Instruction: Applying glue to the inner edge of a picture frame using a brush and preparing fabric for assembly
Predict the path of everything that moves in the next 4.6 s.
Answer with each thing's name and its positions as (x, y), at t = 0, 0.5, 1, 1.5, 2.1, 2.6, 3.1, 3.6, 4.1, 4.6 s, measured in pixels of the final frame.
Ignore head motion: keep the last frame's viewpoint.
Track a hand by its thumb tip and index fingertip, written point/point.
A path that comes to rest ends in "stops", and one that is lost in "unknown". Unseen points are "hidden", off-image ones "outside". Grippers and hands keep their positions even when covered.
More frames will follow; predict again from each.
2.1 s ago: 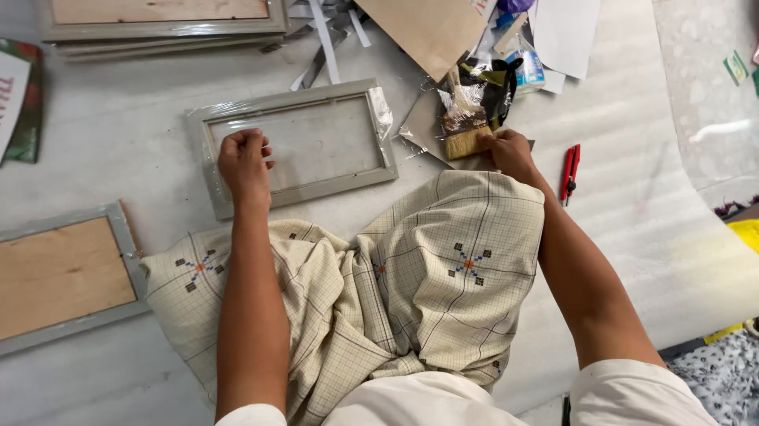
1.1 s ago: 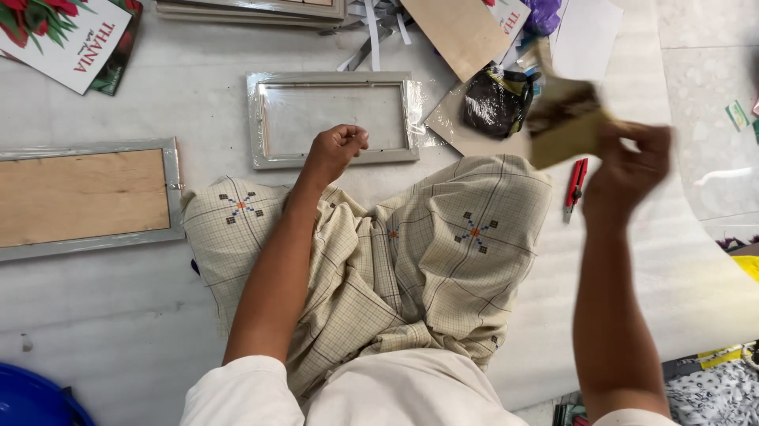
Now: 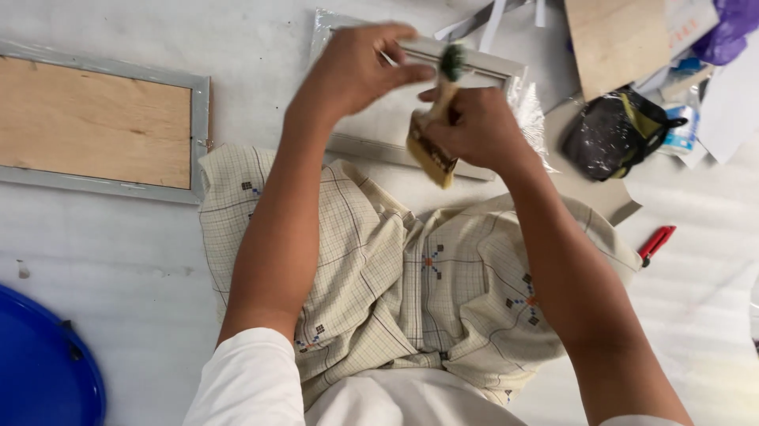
wide paintbrush with green-tipped wooden handle: (438, 124) (377, 97) (368, 89) (379, 84) (477, 137) (456, 131) (436, 99) (388, 111) (382, 94) (503, 122)
left hand: (433, 74)/(414, 31) (347, 16)/(333, 19) outside (319, 50)/(292, 11) (343, 112)/(269, 45) (343, 106)/(274, 54) (328, 149)/(284, 55) stops
right hand: (425, 119)/(432, 104) (375, 114)/(368, 98) (365, 81)/(361, 75) (378, 77)/(381, 59) (467, 136)/(471, 118) (452, 145)/(444, 128) (437, 118)/(433, 86) (392, 105)/(388, 99) (386, 101)/(381, 84) (518, 135)/(512, 125)

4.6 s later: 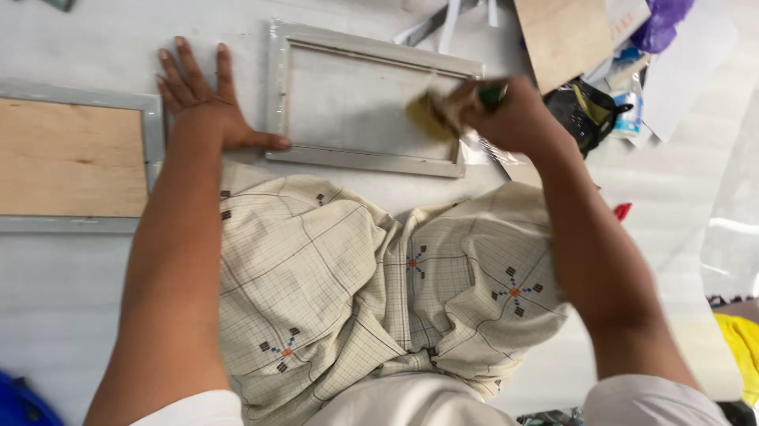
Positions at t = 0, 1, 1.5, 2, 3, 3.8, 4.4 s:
wide paintbrush with green-tipped wooden handle: (454, 106) (447, 122) (450, 104) (432, 77) (383, 76) (289, 135) (299, 101)
left hand: (286, 147)/(218, 46) (286, 144)/(219, 49) (285, 147)/(217, 52) (283, 150)/(215, 53) (276, 154)/(206, 54) stops
right hand: (470, 118)/(463, 109) (463, 126)/(444, 113) (456, 109)/(451, 93) (434, 93)/(433, 72) (382, 96)/(378, 73) (306, 126)/(292, 118) (300, 90)/(300, 87)

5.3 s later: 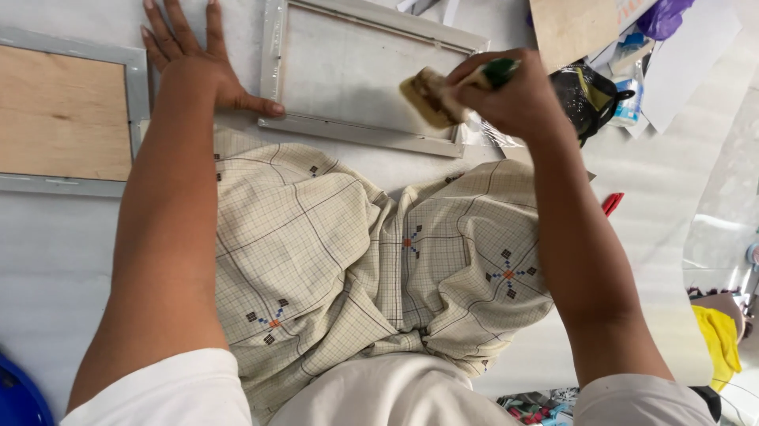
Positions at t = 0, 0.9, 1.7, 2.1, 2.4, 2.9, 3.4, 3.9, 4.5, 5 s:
wide paintbrush with green-tipped wooden handle: (451, 91) (482, 52) (324, 59) (312, 26) (294, 57) (439, 66) (458, 83) (423, 84) (371, 67) (343, 25)
left hand: (277, 114)/(207, 3) (276, 114)/outside (280, 112)/outside (283, 113)/outside (282, 113)/outside (286, 108)/outside (284, 105)/outside (281, 106)/outside stops
right hand: (460, 96)/(456, 80) (491, 35)/(492, 53) (347, 99)/(330, 82) (325, 46)/(314, 34) (306, 79)/(297, 70) (442, 75)/(444, 63) (471, 92)/(467, 77) (442, 98)/(433, 84) (389, 84)/(383, 75) (363, 51)/(340, 49)

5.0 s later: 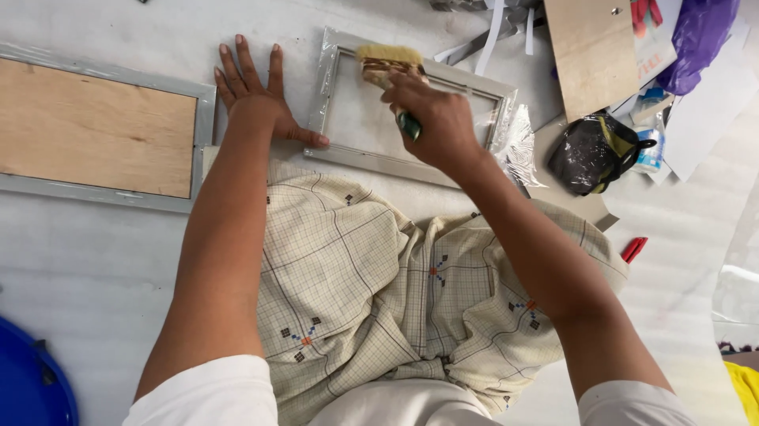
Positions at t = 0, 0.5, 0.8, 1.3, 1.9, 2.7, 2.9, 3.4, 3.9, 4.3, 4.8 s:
wide paintbrush with green-tipped wooden handle: (391, 80) (371, 108) (388, 103) (481, 114) (499, 107) (489, 133) (481, 119) (426, 109) (358, 118) (428, 109) (471, 134)
right hand: (406, 101)/(388, 100) (365, 106)/(367, 103) (395, 107)/(390, 99) (496, 125)/(496, 114) (511, 113)/(509, 107) (502, 117)/(506, 136) (497, 107)/(499, 111) (438, 111)/(431, 108) (365, 122)/(361, 114) (441, 117)/(431, 109) (483, 133)/(487, 126)

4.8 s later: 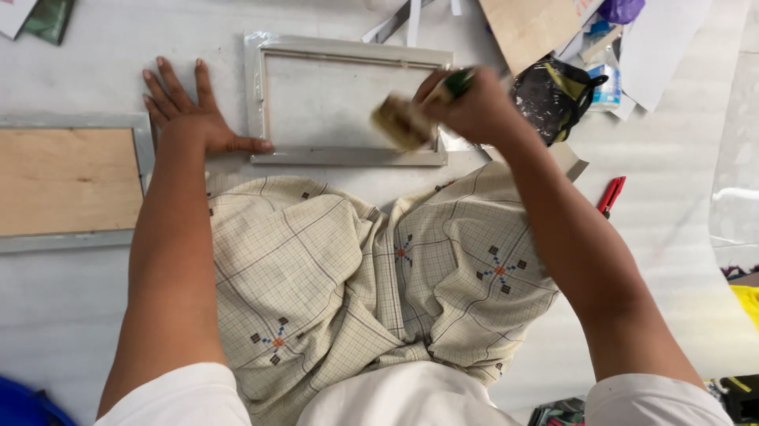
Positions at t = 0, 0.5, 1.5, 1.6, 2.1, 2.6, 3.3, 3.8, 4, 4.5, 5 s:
wide paintbrush with green-tipped wooden handle: (420, 114) (656, 87) hidden hidden (552, 232) hidden hidden hidden hidden hidden hidden
dark grey and yellow cloth: (553, 97) (553, 97) (539, 69) (544, 66) (662, 128) (538, 143) (419, 185) (466, 207) (468, 205) (457, 215) (460, 177)
left hand: (268, 149)/(196, 63) (274, 141)/(200, 55) (281, 127)/(202, 45) (281, 125)/(209, 47) (289, 106)/(227, 40) (468, 234)/(470, 171) (433, 186)/(422, 138) (444, 246)/(455, 202) (431, 292)/(457, 207) (424, 190)/(427, 207) (448, 213)/(433, 215)
right hand: (427, 110)/(429, 103) (736, 75)/(717, 76) (547, 113)/(559, 116) (559, 109)/(562, 116) (724, 146)/(708, 141) (652, 152)/(619, 130) (424, 211)/(446, 178) (509, 180)/(502, 181) (526, 175)/(521, 169) (537, 198)/(531, 158) (580, 169)/(601, 133)

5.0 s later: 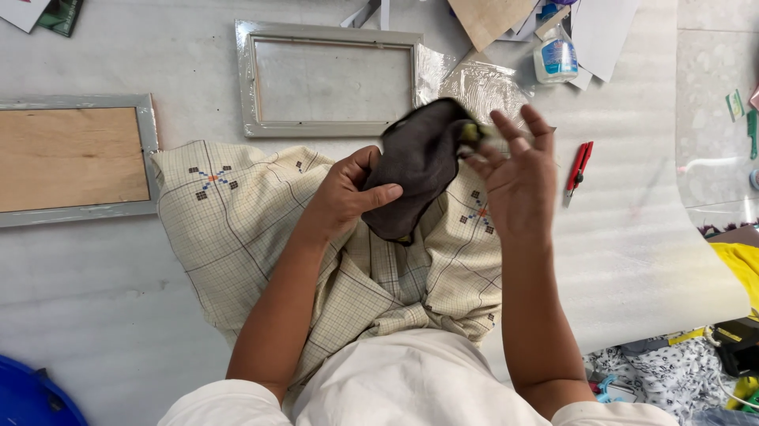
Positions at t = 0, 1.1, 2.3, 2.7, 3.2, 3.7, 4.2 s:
dark grey and yellow cloth: (416, 166) (426, 147) (379, 189) (289, 107) (267, 87) (274, 117) (270, 79)
left hand: (398, 187)/(386, 191) (397, 161)/(361, 126) (307, 72)/(283, 43) (263, 102)/(229, 88) (253, 103)/(241, 91) (253, 98)/(241, 87) (255, 93)/(240, 81)
right hand: (515, 144)/(529, 112) (448, 169)/(437, 160) (373, 191)/(374, 160) (307, 109)/(273, 88) (285, 89)/(254, 76) (284, 127)/(258, 107) (281, 77)/(255, 69)

